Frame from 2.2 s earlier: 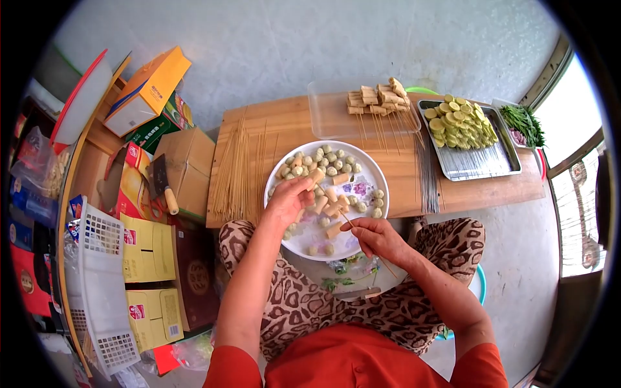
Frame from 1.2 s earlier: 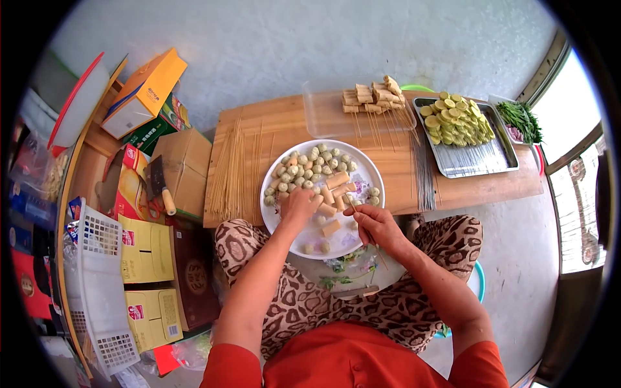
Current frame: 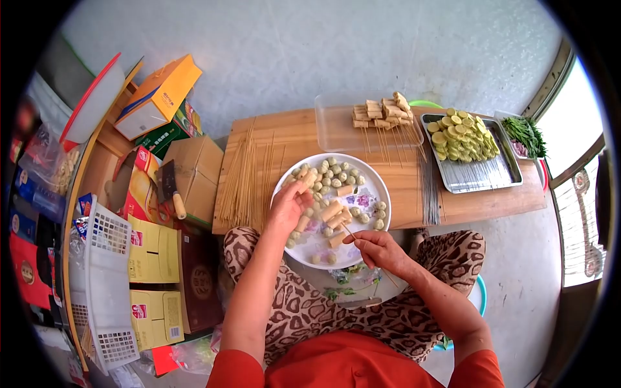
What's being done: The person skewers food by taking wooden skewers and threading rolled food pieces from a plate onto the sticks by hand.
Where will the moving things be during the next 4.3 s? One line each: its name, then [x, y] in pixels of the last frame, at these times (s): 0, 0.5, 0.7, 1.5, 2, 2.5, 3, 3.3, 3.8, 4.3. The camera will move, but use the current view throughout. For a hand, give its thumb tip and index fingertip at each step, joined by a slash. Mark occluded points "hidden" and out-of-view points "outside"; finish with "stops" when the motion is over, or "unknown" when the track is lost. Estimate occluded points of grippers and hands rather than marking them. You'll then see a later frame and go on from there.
wooden skewer: [357, 242] [358, 241] [357, 240] [356, 239] [355, 235] [356, 233] stops
tan food roll: [338, 219] [339, 218] [339, 219] [339, 217] [339, 211] [334, 199] [336, 196] stops
tan food roll: [331, 210] [332, 210] [332, 211] [332, 209] [332, 201] [329, 192] [331, 188] stops
tan food roll: [309, 179] [308, 179] [307, 179] [316, 185] [328, 191] [340, 210] [343, 205] [340, 201] stops
left hand: [299, 182]/[301, 183] [298, 182]/[303, 183] [298, 181]/[302, 183] [307, 186]/[310, 188] [319, 192]/[322, 194] [332, 198]/[334, 188] [339, 204]/[339, 187] [335, 200]/[334, 183] [333, 196]/[333, 182] [330, 194]/[330, 181]
right hand: [358, 242]/[347, 245] [357, 241]/[347, 244] [358, 241]/[346, 243] [357, 241]/[347, 243] [354, 234]/[343, 235] [356, 232]/[345, 233] [355, 229]/[345, 229] stops

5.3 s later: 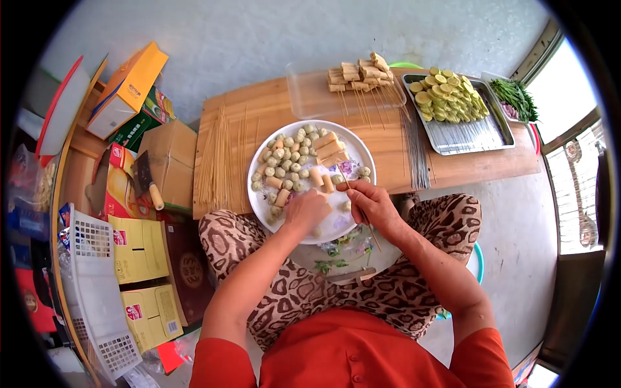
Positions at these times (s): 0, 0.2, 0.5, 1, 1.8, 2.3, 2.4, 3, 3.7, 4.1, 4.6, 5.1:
wooden skewer: [351, 192] [353, 192] [348, 199] [335, 210] [332, 210] [329, 210] [329, 209] [322, 202] [335, 178] [360, 99] [366, 86] [353, 81]
tan food roll: [330, 150] [331, 150] [320, 163] [302, 181] [301, 182] [298, 179] [298, 178] [286, 172] [308, 147] [346, 75] [354, 71] hidden
tan food roll: [325, 142] [326, 142] [313, 155] [292, 175] [291, 175] [289, 171] [289, 170] [275, 165] [297, 137] [342, 68] [351, 65] [349, 71]
tan food roll: [335, 159] [336, 160] [327, 173] [311, 190] [310, 189] [307, 187] [307, 186] [295, 179] [316, 155] [349, 81] [356, 75] hidden
tan food roll: [318, 202] [321, 203] [285, 166] [276, 159] [278, 159] [285, 160] [285, 159] [270, 157] [281, 122] [339, 61] [348, 59] [351, 62]
left hand: [325, 210]/[320, 205] [326, 215]/[322, 209] [283, 164]/[286, 162] [269, 158]/[272, 157] [274, 158]/[277, 156] [279, 159]/[285, 156] [280, 159]/[286, 156] [269, 157]/[274, 153] [254, 153]/[265, 151] [263, 159]/[272, 156] [265, 158]/[275, 156] [263, 165]/[271, 162]
right hand: [350, 190]/[339, 190] [352, 192]/[341, 191] [353, 203]/[340, 206] [339, 215]/[327, 218] [337, 215]/[326, 218] [333, 214]/[322, 216] [332, 213]/[322, 216] [331, 210]/[324, 206] [345, 186]/[339, 180] [364, 102]/[361, 103] [360, 86]/[361, 91] [353, 105]/[343, 91]

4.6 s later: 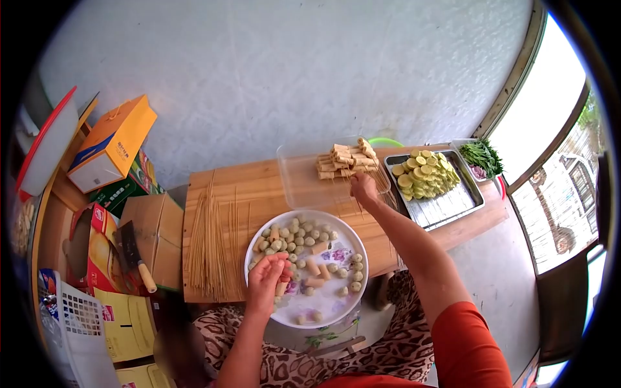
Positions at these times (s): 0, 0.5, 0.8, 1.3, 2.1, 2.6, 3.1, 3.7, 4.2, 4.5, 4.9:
wooden skewer: [357, 177] [365, 191] hidden hidden hidden hidden hidden hidden hidden hidden hidden
wooden skewer: hidden hidden hidden hidden [221, 268] [225, 273] [334, 307] [375, 321] [358, 326] [355, 326] [353, 324]
tan food roll: [281, 288] [281, 288] [281, 288] [281, 288] [281, 288] [281, 288] [281, 288] [282, 286] [281, 265] [284, 268] [286, 270]
left hand: [280, 261]/[287, 257] [276, 266]/[281, 262] [278, 267]/[283, 263] [272, 268]/[275, 262] [240, 297]/[236, 299] [243, 302]/[242, 306] [326, 330]/[325, 333] [290, 293]/[284, 288] [281, 269]/[282, 267] [279, 272]/[284, 271] [282, 273]/[285, 272]
right hand: [352, 177]/[351, 180] [365, 214]/[355, 199] outside [416, 234]/[406, 232] [366, 282]/[362, 283] [369, 285]/[364, 286] [359, 288]/[349, 281] [371, 315]/[356, 311] [358, 326]/[345, 328] [354, 326]/[342, 328] [352, 325]/[340, 327]

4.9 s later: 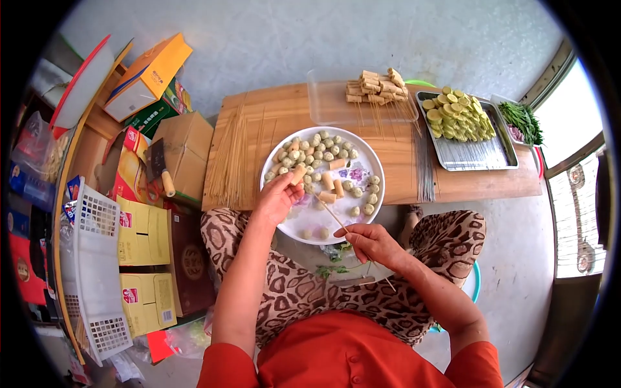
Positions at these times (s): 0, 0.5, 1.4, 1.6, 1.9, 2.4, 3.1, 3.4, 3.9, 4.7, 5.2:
tan food roll: [297, 176] [297, 176] [301, 178] [304, 178] [317, 189] [332, 186] [332, 195] [325, 201] [324, 199] stops
tan food roll: [286, 182] [286, 182] [286, 182] [286, 182] [286, 182] [282, 179] [290, 173] [298, 173] [303, 173] [310, 176] [317, 180]
left hand: [290, 174]/[294, 175] [291, 174]/[294, 174] [295, 178]/[299, 176] [297, 180]/[301, 178] [311, 188]/[316, 185] [291, 187]/[289, 185] [292, 177]/[289, 177] [292, 170]/[296, 171] [296, 171]/[299, 170] [304, 176]/[308, 173] [312, 180]/[316, 177]
right hand: [349, 236]/[337, 237] [347, 234]/[336, 236] [345, 233]/[335, 235] [345, 232]/[335, 234] [343, 228]/[333, 230] [353, 221]/[343, 223] [355, 229]/[346, 232] [349, 233]/[339, 235] stops

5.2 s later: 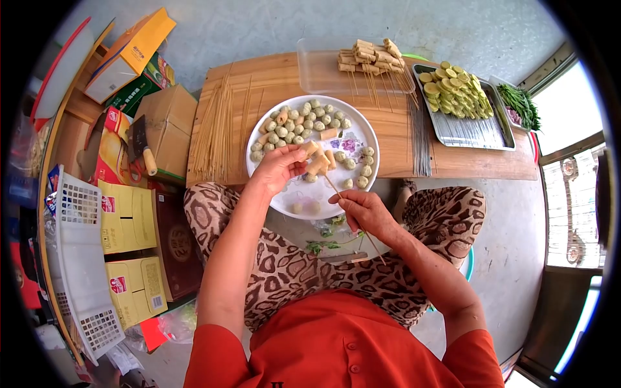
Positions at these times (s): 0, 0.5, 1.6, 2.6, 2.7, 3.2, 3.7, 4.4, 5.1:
wooden skewer: [343, 202] [346, 197] [353, 202] [348, 198] [348, 198] [346, 196] [347, 193] [363, 190] [355, 199]
tan food roll: [317, 165] [322, 164] [329, 171] [327, 169] [327, 169] [326, 164] [334, 169] [351, 165] [338, 176]
tan food roll: [308, 150] [317, 156] [323, 163] [320, 161] [321, 160] [319, 155] [328, 161] [347, 155] [332, 166]
tan food roll: hidden hidden [299, 140] [307, 144] [309, 146] [315, 145] [324, 152] [343, 146] [325, 158]
tan food roll: [319, 150] [319, 150] [319, 150] [319, 150] hidden hidden hidden [326, 158] [308, 138]
left hand: [303, 150]/[306, 147] [311, 152]/[316, 154] [293, 139]/[295, 139] [299, 141]/[302, 142] [301, 143]/[304, 143] [310, 145]/[314, 143] [321, 153]/[324, 152] [312, 157]/[320, 154] [300, 136]/[304, 139]
right hand: [343, 202]/[333, 205] [343, 198]/[335, 201] [352, 202]/[342, 205] [349, 201]/[339, 203] [348, 201]/[338, 203] [346, 199]/[337, 201] [347, 194]/[337, 196] [361, 189]/[351, 190] [353, 200]/[344, 203]

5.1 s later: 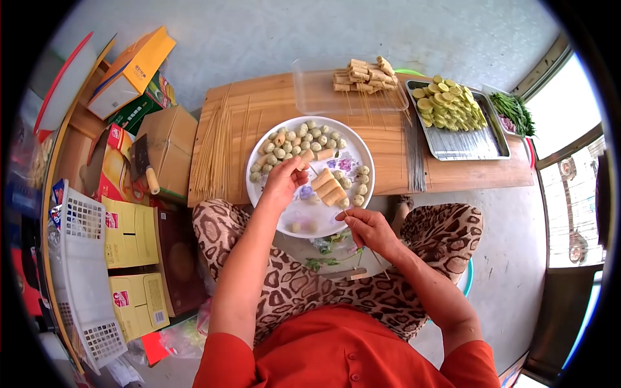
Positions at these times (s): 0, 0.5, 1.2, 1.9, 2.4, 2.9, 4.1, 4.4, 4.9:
wooden skewer: [350, 217] [348, 217] [346, 215] [351, 200] [369, 172] [338, 101] [347, 100] stops
tan food roll: [334, 196] [333, 195] [332, 195] [339, 176] [364, 141] [335, 76] [345, 86] stops
tan food roll: [328, 187] [327, 187] [326, 186] [335, 166] [364, 131] [336, 68] [344, 79] stops
tan food roll: [321, 179] [321, 179] [321, 178] [331, 158] [362, 119] [335, 63] [342, 74] stops
tan food roll: [305, 159] [306, 160] [315, 165] [326, 148] [361, 108] [336, 56] [343, 68] stops
left hand: [297, 157]/[301, 160] [298, 158]/[302, 161] [307, 164]/[311, 163] [309, 166]/[316, 169] [375, 220]/[378, 217] [341, 125]/[342, 125] [343, 106]/[340, 98] [339, 100]/[332, 92] [228, 160]/[232, 161]

